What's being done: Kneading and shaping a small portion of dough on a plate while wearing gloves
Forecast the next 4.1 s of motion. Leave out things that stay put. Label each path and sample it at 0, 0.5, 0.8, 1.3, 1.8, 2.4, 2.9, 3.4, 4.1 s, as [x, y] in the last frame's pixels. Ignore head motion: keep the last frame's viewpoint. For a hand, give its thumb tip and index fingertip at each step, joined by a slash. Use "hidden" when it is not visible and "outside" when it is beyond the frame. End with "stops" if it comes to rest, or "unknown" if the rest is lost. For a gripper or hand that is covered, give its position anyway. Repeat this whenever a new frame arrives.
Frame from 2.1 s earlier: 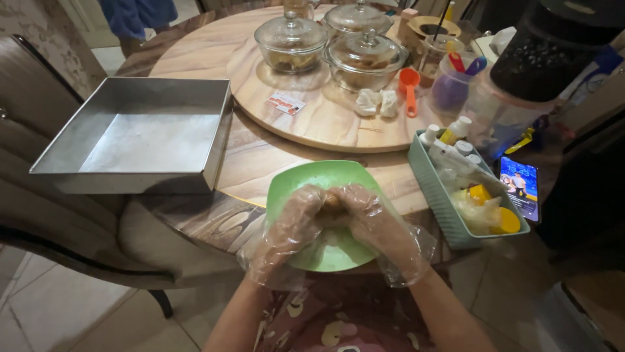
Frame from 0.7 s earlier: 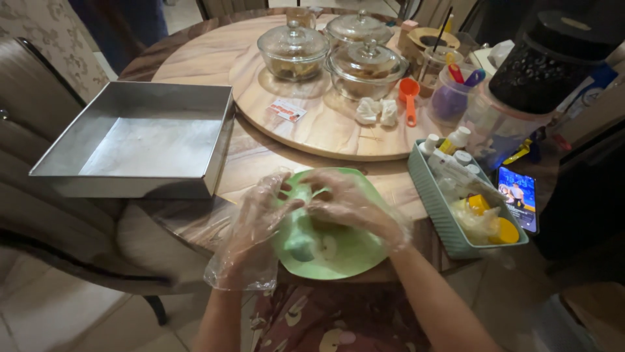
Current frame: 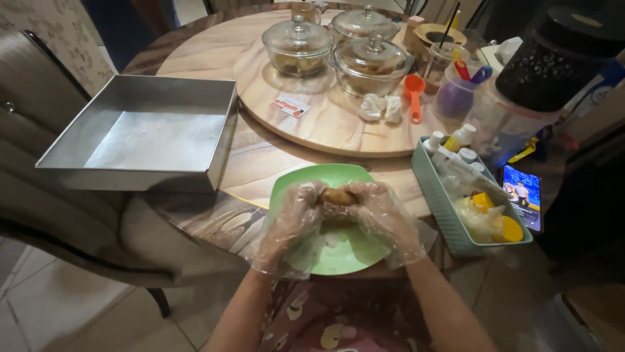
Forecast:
brown dough lump: [337, 202] [326, 203] [326, 202] [335, 205] [327, 201] [322, 202] [330, 199] [330, 196] [332, 202]
left hand: [322, 215]/[324, 213] [322, 225]/[315, 213] [324, 219]/[310, 214] [333, 205]/[332, 203] [316, 215]/[307, 186] [307, 210]/[299, 190] [338, 217]/[329, 194] [335, 215]/[332, 206] [321, 203]/[322, 203]
right hand: [336, 214]/[327, 202] [322, 201]/[317, 188] [320, 193]/[314, 190] [337, 215]/[340, 200] [318, 229]/[312, 174] [314, 225]/[308, 190] [319, 222]/[323, 198] [329, 216]/[323, 193] [341, 198]/[336, 193]

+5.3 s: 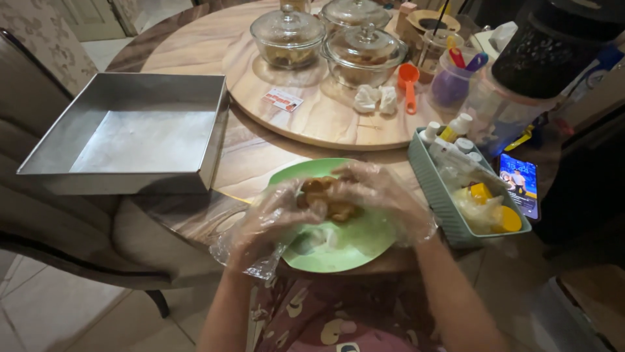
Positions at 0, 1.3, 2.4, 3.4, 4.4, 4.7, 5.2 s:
brown dough lump: [328, 198] [340, 204] [331, 205] [331, 200] [326, 197] [324, 197] [320, 193]
left hand: [341, 235]/[330, 202] [355, 222]/[343, 175] [331, 235]/[339, 211] [342, 218]/[333, 195] [321, 191]/[320, 183] [321, 197]/[322, 184] [321, 207]/[318, 207]
right hand: [326, 201]/[318, 178] [366, 156]/[376, 127] [314, 197]/[305, 170] [343, 201]/[338, 195] [350, 220]/[338, 217] [344, 220]/[343, 207] [302, 207]/[308, 187]

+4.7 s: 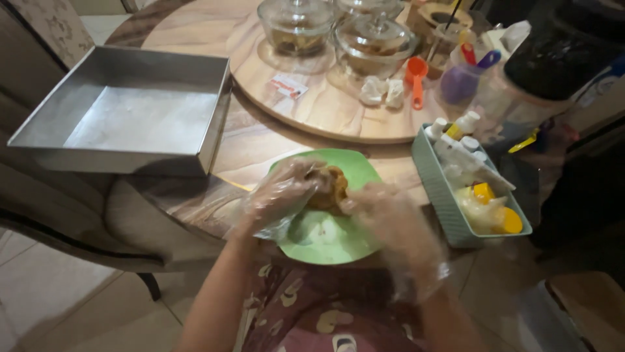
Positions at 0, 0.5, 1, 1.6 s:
left hand: [327, 189]/[328, 176] [326, 200]/[322, 199] [313, 202]/[313, 198] [301, 222]/[314, 204]
right hand: [349, 214]/[348, 200] [308, 199]/[313, 179] [331, 183]/[316, 169] [331, 231]/[330, 191]

